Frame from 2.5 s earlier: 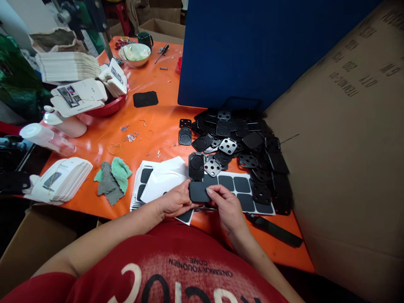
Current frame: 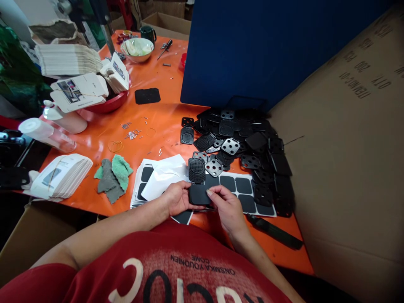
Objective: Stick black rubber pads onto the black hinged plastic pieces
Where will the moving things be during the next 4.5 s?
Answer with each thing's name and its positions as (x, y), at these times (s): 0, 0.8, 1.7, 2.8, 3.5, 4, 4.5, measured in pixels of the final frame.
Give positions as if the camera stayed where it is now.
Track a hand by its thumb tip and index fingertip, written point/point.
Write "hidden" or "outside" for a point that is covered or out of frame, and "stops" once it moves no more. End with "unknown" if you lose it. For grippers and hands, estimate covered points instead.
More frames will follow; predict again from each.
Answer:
black rubber pad: hidden hidden hidden hidden (188, 192) (187, 202) (202, 219)
black rubber pad: hidden hidden hidden hidden (165, 203) (161, 209) (174, 219)
white backing sheet: (165, 178) (165, 178) (165, 178) (165, 178) (165, 178) (171, 191) (183, 207)
left hand: (192, 185)/(201, 186) (192, 186)/(202, 187) (191, 185)/(200, 187) (206, 199)/(199, 184) unknown
right hand: (208, 191)/(209, 194) (207, 190)/(209, 194) (207, 190)/(208, 195) (205, 191)/(208, 203) (185, 191)/(186, 174) (193, 194)/(190, 186) (207, 210)/(190, 207)

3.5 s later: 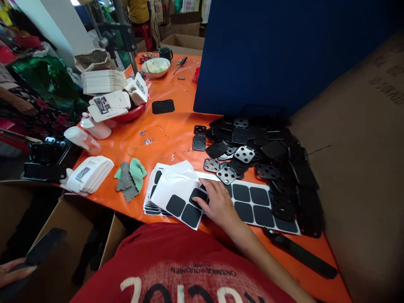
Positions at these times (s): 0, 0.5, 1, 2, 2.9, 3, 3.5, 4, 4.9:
black rubber pad: (199, 197) (197, 205) (212, 224) (205, 215) (203, 207) (202, 209) (204, 208) stops
black rubber pad: (176, 205) (172, 211) (184, 222) (179, 222) (177, 220) (178, 220) (179, 220) (180, 219) (178, 217)
black rubber pad: (191, 215) (188, 219) (191, 222) (198, 226) (196, 222) stops
white backing sheet: (179, 192) (182, 194) (194, 211) (193, 207) (192, 202) stops
right hand: (196, 196)/(198, 179) (204, 199)/(201, 191) (217, 215)/(200, 210) (212, 209)/(201, 206) (211, 209)/(202, 210) (209, 209)/(199, 208) (210, 211)/(200, 210) (211, 206)/(206, 206) (215, 202)/(206, 195)

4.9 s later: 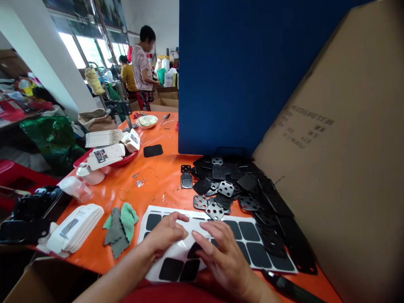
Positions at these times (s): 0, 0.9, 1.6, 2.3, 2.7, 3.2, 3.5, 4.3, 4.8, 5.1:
black hinged plastic piece: (219, 207) (219, 207) (217, 210) (203, 233) (205, 228) (195, 242) (191, 255) (189, 261) stops
black rubber pad: (196, 250) hidden hidden hidden hidden (209, 264) (229, 290) (192, 288) (191, 284) (191, 283)
black rubber pad: (171, 269) (176, 263) (179, 264) hidden hidden hidden hidden (169, 256) stops
black rubber pad: (190, 270) (195, 271) (198, 272) (185, 281) stops
white backing sheet: (181, 248) (191, 247) (194, 248) (169, 242) stops
left hand: (189, 237)/(188, 223) (190, 230)/(191, 227) (201, 231)/(203, 224) (199, 242)/(196, 236) (200, 246)/(198, 228) (196, 263)/(196, 247) (194, 283)/(189, 259) (176, 251)/(195, 260) (175, 249)/(194, 257) (176, 249)/(195, 256)
right hand: (204, 244)/(193, 236) (234, 207)/(242, 190) (220, 209)/(233, 192) (226, 239)/(230, 225) unknown

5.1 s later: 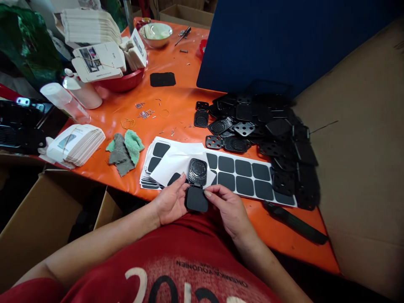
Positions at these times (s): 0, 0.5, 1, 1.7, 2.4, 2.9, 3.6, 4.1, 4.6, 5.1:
black hinged plastic piece: (197, 185) (197, 185) (196, 185) (195, 186) (197, 183) (120, 183) hidden hidden hidden hidden
black hinged plastic piece: (224, 143) (224, 143) (224, 143) (224, 143) (224, 143) (224, 143) (220, 147) (148, 173) (171, 174) (178, 179)
black rubber pad: (197, 199) (196, 199) (196, 199) (195, 199) (193, 200) (111, 201) hidden hidden hidden hidden
black rubber pad: (175, 179) (175, 179) (175, 179) (175, 179) (175, 179) (175, 179) (175, 179) (175, 179) (175, 179) (183, 184)
black rubber pad: (196, 195) (196, 195) (196, 195) (196, 195) (196, 195) (196, 195) (196, 195) (196, 195) (196, 195) (198, 210)
white backing sheet: (179, 165) (179, 165) (179, 165) (179, 165) (179, 165) (179, 165) (179, 165) (179, 165) (192, 167) (199, 167)
left hand: (184, 174)/(204, 182) (184, 174)/(204, 183) (184, 174)/(203, 183) (188, 177)/(200, 186) (203, 198)/(199, 189) (125, 191)/(125, 181) (130, 185)/(130, 173) (158, 171)/(156, 168) (178, 176)/(173, 176) (185, 174)/(182, 172)
right hand: (205, 191)/(206, 192) (204, 191)/(205, 192) (203, 192)/(204, 192) (202, 192)/(202, 192) (203, 196)/(198, 198) (238, 163)/(234, 158) (239, 148)/(226, 143) (195, 183)/(192, 167) (193, 188)/(189, 171) (196, 193)/(190, 180)

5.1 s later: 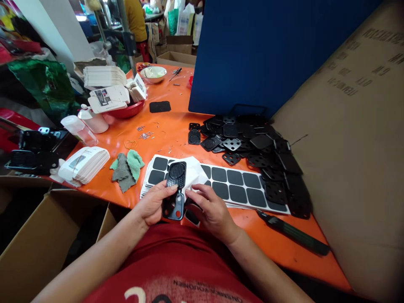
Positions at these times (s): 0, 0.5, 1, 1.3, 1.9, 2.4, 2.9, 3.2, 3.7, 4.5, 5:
black hinged plastic piece: (175, 191) (171, 188) (170, 200) (170, 203) (166, 190) (165, 165) (187, 200) stops
black rubber pad: (181, 197) (188, 200) (194, 209) (195, 210) (196, 211) (215, 195) (197, 213) (193, 214) stops
black rubber pad: (193, 218) (193, 222) (193, 226) (192, 226) (177, 203) (167, 189) stops
white backing sheet: (193, 179) (196, 181) (190, 187) (190, 188) (193, 184) (160, 169) stops
left hand: (180, 186)/(179, 184) (177, 185)/(174, 186) (174, 197)/(178, 185) (173, 199)/(178, 186) (170, 185)/(170, 179) (162, 178)/(159, 168) (183, 194)/(185, 199) stops
right hand: (192, 204)/(185, 192) (193, 207)/(190, 205) (188, 212)/(187, 204) (192, 211)/(188, 210) (195, 213)/(187, 214) (229, 205)/(232, 202) (206, 207)/(209, 211) (200, 209)/(204, 213) (197, 208)/(203, 212) (196, 208)/(201, 212) (199, 207)/(204, 210)

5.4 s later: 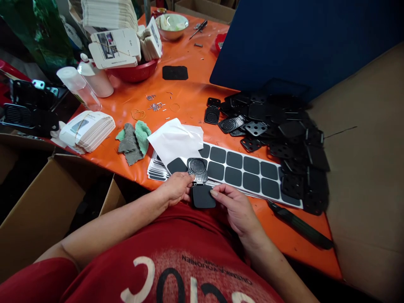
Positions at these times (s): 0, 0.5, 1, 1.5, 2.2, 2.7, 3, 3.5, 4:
black hinged plastic piece: (199, 183) (199, 182) (199, 183) (198, 183) (150, 182) hidden hidden hidden hidden
black rubber pad: (204, 196) (202, 196) (201, 197) (199, 197) (143, 200) hidden hidden hidden hidden
black rubber pad: (177, 167) (177, 167) (177, 167) (177, 167) (177, 167) (177, 167) (177, 167) (183, 181) (196, 183)
white backing sheet: (175, 143) (175, 143) (175, 143) (175, 143) (175, 143) (175, 143) (175, 147) (190, 145) (203, 152)
left hand: (195, 176)/(193, 181) (195, 176)/(193, 181) (195, 176)/(193, 181) (200, 175)/(197, 180) (157, 189)/(157, 180) (89, 194)/(81, 192) (166, 160)/(161, 161) (187, 172)/(186, 170) (194, 175)/(193, 172)
right hand: (211, 191)/(214, 194) (210, 191)/(213, 194) (208, 191)/(212, 195) (210, 192)/(213, 203) (200, 188)/(201, 197) (191, 172)/(189, 175) (189, 169)/(185, 158) (194, 179)/(186, 168) (203, 187)/(198, 185)

